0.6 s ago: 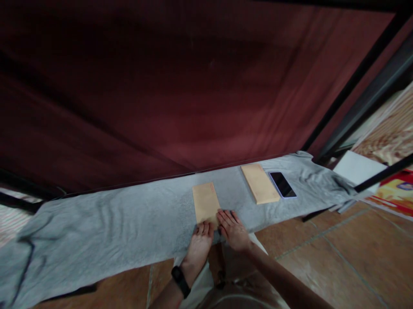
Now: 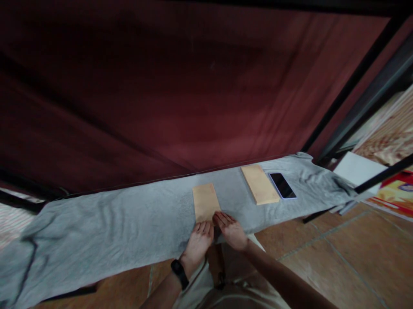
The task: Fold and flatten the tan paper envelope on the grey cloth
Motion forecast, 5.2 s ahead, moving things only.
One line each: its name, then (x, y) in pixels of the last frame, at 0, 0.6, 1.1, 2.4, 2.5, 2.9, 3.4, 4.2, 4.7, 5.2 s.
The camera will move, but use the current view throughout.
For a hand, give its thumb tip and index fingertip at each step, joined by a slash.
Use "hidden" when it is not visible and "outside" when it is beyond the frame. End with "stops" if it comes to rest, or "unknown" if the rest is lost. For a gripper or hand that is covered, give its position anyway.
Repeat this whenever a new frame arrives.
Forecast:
tan paper envelope: (207, 205) (206, 201) (204, 198) (205, 205) (206, 206) (207, 206) (212, 198) (208, 204) stops
left hand: (207, 233)/(213, 230) (193, 209)/(202, 203) (184, 208)/(183, 207) (215, 232)/(214, 230) (215, 231)/(214, 230) (216, 227)/(214, 224) (216, 222)/(215, 219) (211, 223)/(206, 225) (204, 222)/(199, 223) (216, 205)/(215, 195)
right hand: (221, 227)/(213, 218) (230, 207)/(219, 199) (231, 210)/(231, 213) (227, 217)/(226, 217) (227, 216)/(226, 217) (225, 229)/(216, 216) (229, 212)/(226, 211) (225, 218)/(227, 217) (223, 232)/(215, 221) (223, 234)/(215, 223)

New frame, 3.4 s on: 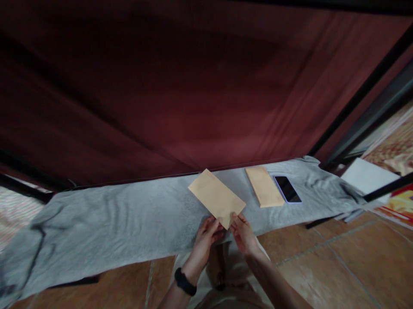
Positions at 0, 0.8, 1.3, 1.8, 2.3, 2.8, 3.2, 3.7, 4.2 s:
tan paper envelope: (217, 198) (212, 204) (211, 205) (210, 203) (210, 203) (210, 203) (210, 203) (210, 205) (207, 198)
left hand: (219, 222)/(219, 219) (214, 223)/(208, 224) (207, 222)/(202, 222) (219, 205)/(218, 195) (217, 197)/(217, 187) (222, 213)/(224, 202) (226, 235)/(225, 217) (219, 233)/(221, 221) (211, 216)/(214, 206)
right hand: (234, 213)/(230, 212) (228, 218)/(230, 218) (225, 232)/(218, 222) (225, 234)/(218, 223) (226, 234)/(218, 223) (226, 235)/(219, 223) (226, 236)/(220, 224) (231, 226)/(225, 216) (228, 211)/(225, 206)

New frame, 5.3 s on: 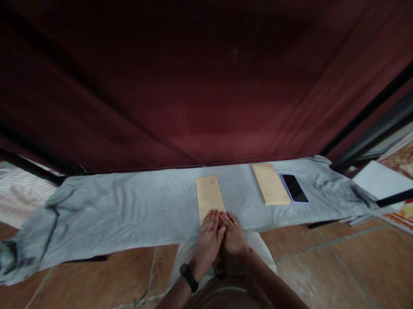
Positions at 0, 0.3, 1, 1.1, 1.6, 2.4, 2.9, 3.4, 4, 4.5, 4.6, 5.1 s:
tan paper envelope: (210, 198) (210, 198) (210, 198) (210, 198) (210, 198) (229, 198) (224, 199) stops
left hand: (222, 229)/(219, 215) (222, 236)/(216, 217) (211, 234)/(207, 218) (209, 233)/(206, 218) (206, 216)/(202, 205) (226, 216)/(225, 218) (218, 214)/(213, 217) (228, 200)/(228, 189) (232, 194)/(232, 185) (234, 212)/(238, 200) (234, 216)/(238, 205) (220, 222)/(217, 210)
right hand: (221, 230)/(214, 217) (223, 230)/(217, 217) (219, 228)/(215, 215) (220, 228)/(217, 214) (222, 227)/(218, 212) (235, 214)/(231, 217) (238, 213)/(239, 215) (236, 215)/(237, 215) (236, 216)/(237, 217) stops

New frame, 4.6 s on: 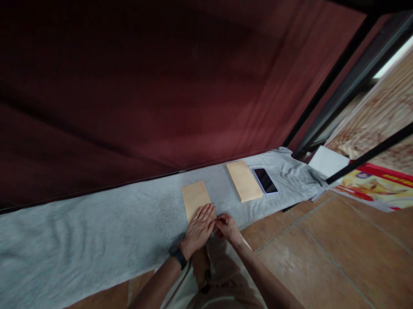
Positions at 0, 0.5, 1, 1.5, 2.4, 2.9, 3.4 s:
left hand: (212, 223)/(216, 209) (197, 234)/(193, 221) (197, 227)/(197, 224) (199, 234)/(203, 219) (206, 237)/(214, 224) (198, 238)/(207, 228) (200, 220)/(195, 211)

